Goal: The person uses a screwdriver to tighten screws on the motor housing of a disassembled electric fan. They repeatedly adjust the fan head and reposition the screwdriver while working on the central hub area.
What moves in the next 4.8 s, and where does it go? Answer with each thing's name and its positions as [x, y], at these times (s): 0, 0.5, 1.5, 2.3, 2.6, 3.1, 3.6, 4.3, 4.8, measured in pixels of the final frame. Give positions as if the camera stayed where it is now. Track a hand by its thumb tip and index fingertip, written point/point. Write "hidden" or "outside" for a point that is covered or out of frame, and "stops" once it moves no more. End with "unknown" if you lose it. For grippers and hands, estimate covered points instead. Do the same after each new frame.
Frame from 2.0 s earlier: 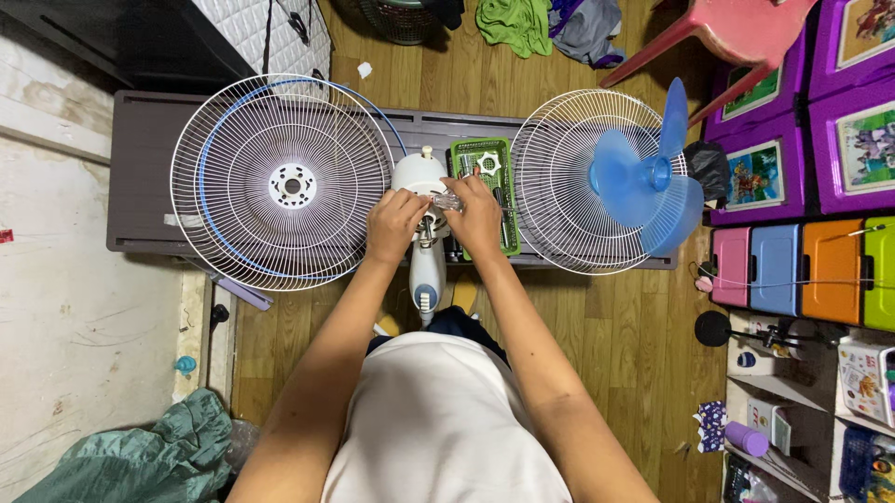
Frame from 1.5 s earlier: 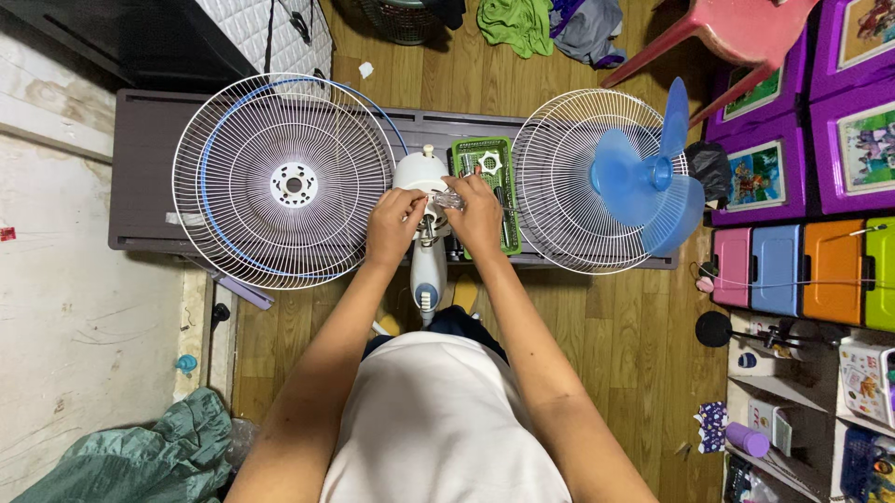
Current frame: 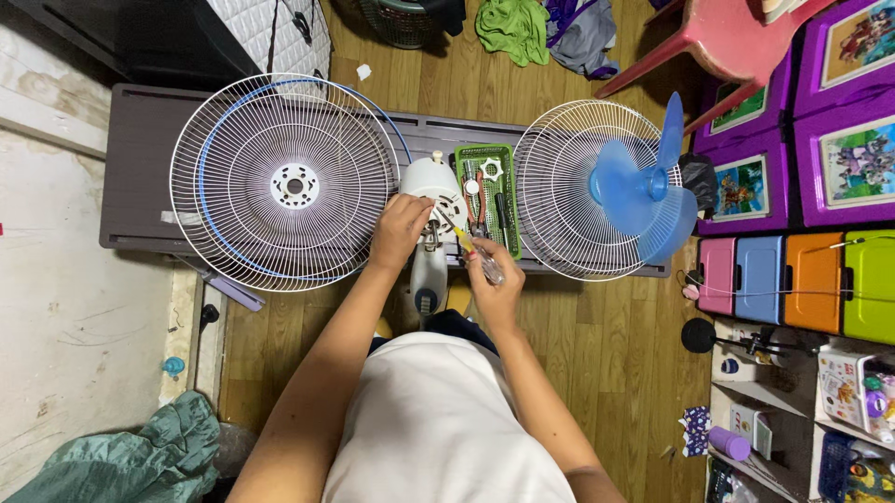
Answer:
screwdriver with clear and yellow handle: [466, 242] [460, 239] [445, 235] [444, 233] [444, 229] [437, 224] [439, 227] [437, 237] [439, 237]
left hand: [431, 210]/[430, 202] [429, 209]/[429, 201] [428, 209]/[427, 203] [429, 209]/[426, 202] [429, 210]/[427, 202] [432, 223]/[438, 234] [440, 216]/[447, 220] [438, 223]/[447, 227] [436, 222]/[446, 228]
right hand: [474, 252]/[475, 242] [464, 252]/[468, 240] [440, 247]/[447, 232] [447, 266]/[455, 241] [442, 243]/[463, 252] [449, 223]/[469, 247] [439, 259]/[457, 243] [432, 272]/[449, 260] [435, 258]/[454, 255]

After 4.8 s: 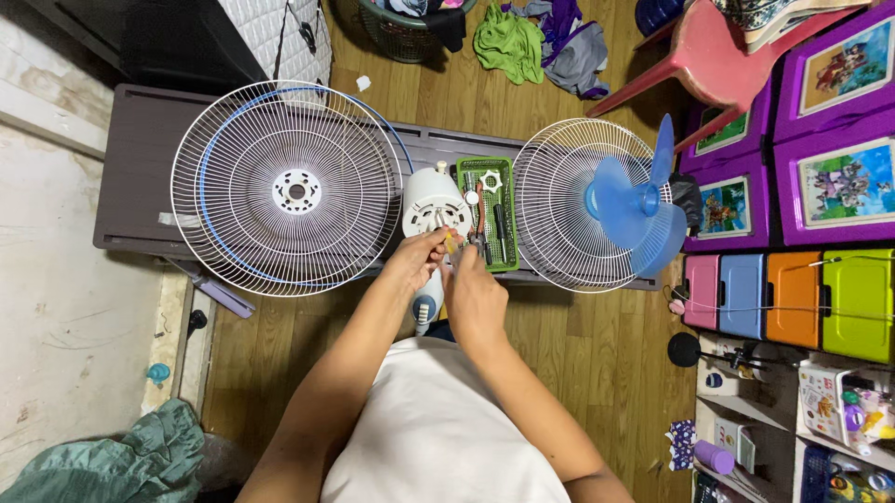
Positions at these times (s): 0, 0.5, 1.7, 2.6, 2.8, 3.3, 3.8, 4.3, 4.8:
right hand: [446, 263]/[465, 261] [457, 247]/[467, 241] [459, 248]/[465, 243] [455, 252]/[473, 244] [460, 264]/[468, 256] [448, 268]/[461, 259] [453, 264]/[463, 253] [439, 259]/[455, 257] [451, 253]/[442, 263]

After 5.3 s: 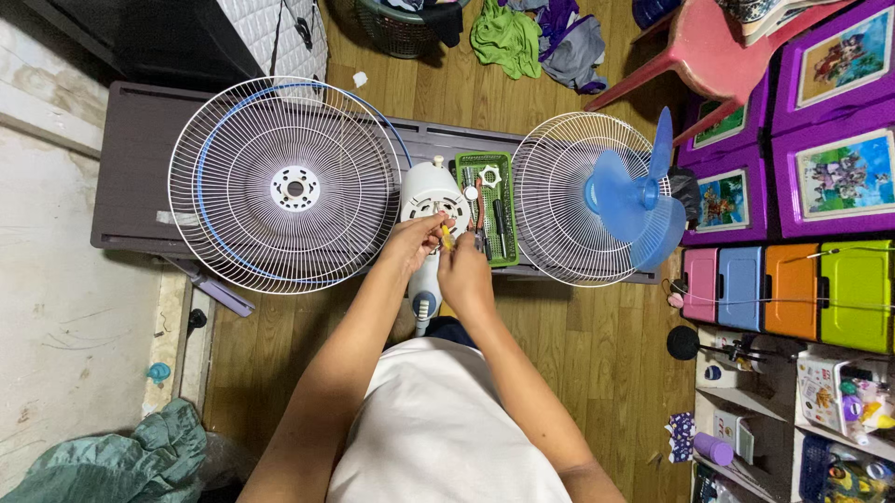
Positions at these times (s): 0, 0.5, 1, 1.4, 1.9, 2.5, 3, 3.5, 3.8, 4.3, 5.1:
screwdriver with clear and yellow handle: [446, 238] [450, 237] [449, 233] [448, 234] [449, 231] [453, 234] [455, 237] [447, 223] [448, 224] [451, 228] [550, 256]
left hand: [441, 217]/[445, 218] [442, 214]/[445, 222] [424, 216]/[429, 216] [437, 222]/[444, 207] [441, 218]/[445, 211] [432, 209]/[430, 185] [431, 206]/[426, 186] [432, 205]/[429, 182] [430, 206]/[429, 182] [431, 205]/[430, 183] [479, 225]/[489, 215]
right hand: [444, 246]/[456, 246] [451, 251]/[462, 246] [451, 242]/[443, 253] [460, 237]/[442, 240] [454, 259]/[457, 252] [460, 242]/[447, 255] [454, 244]/[466, 241] [457, 246]/[464, 241] [449, 235]/[462, 240] [462, 234]/[454, 249] [557, 257]/[548, 250]

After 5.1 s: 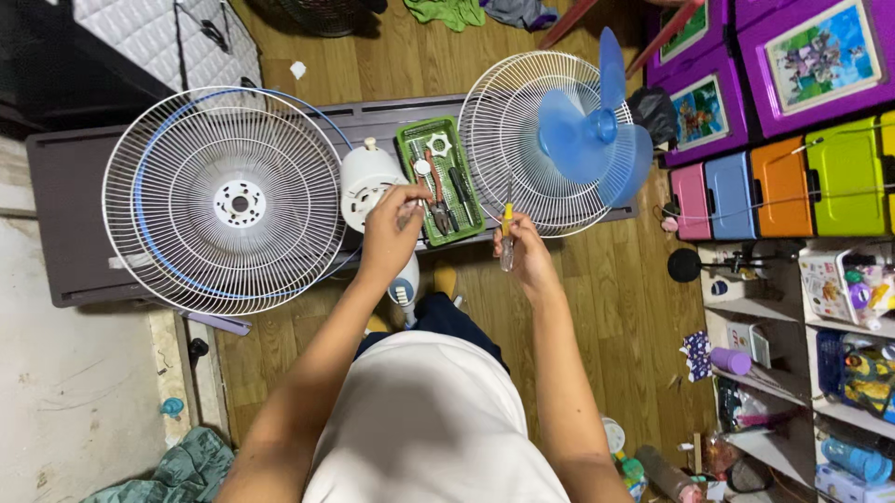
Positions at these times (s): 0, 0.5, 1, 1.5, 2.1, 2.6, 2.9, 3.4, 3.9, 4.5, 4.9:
screwdriver with clear and yellow handle: [506, 225] [505, 234] [481, 226] [484, 232] [496, 230] [513, 236] [464, 253] [457, 226] [443, 188] [435, 188] [436, 188]
left hand: [418, 211]/[426, 199] [435, 252]/[438, 237] [429, 221]/[425, 214] [433, 216]/[428, 212] [468, 219]/[464, 217] [461, 258]/[464, 250] [426, 262]/[435, 262] [377, 245]/[379, 240] [351, 214]/[343, 211] stops
right hand: [513, 225]/[503, 219] [492, 231]/[496, 234] [483, 233]/[486, 226] [481, 237]/[487, 233] [488, 229]/[498, 221] [487, 241]/[480, 239] [437, 264]/[435, 252] [432, 231]/[432, 230] [421, 194]/[424, 192] stops

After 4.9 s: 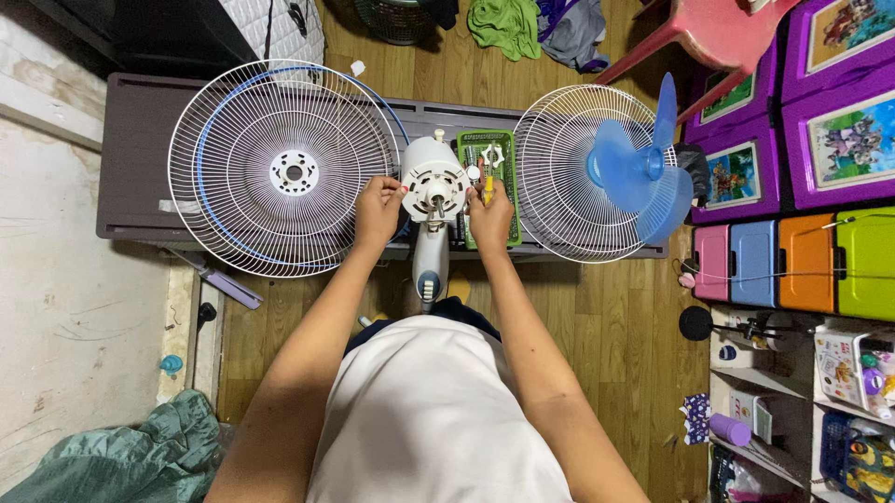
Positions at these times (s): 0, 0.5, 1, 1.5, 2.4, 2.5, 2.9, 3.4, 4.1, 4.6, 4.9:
screwdriver with clear and yellow handle: [488, 184] [487, 182] [488, 181] [488, 181] [487, 180] [487, 181] [493, 185] [497, 204] [492, 190] stops

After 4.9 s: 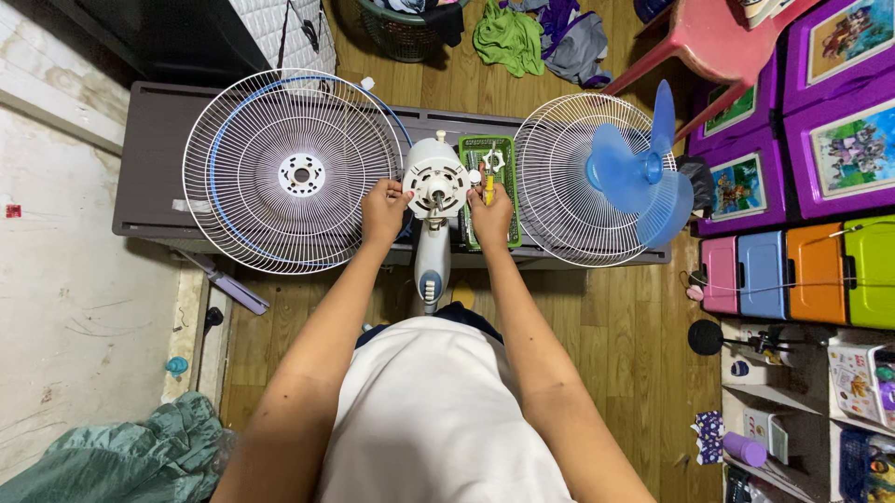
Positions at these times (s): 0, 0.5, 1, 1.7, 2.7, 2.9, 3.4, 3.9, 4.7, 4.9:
screwdriver with clear and yellow handle: [489, 184] [489, 186] [489, 186] [462, 211] [456, 209] [458, 207] [457, 207] [460, 227] [441, 236] [440, 236]
right hand: [470, 192]/[478, 192] [471, 192]/[478, 193] [470, 192]/[479, 193] [440, 215]/[444, 213] [439, 209]/[444, 209] [440, 209]/[445, 208] [437, 208]/[443, 209] [454, 234]/[458, 236] [436, 240]/[435, 242] [436, 238]/[434, 240]

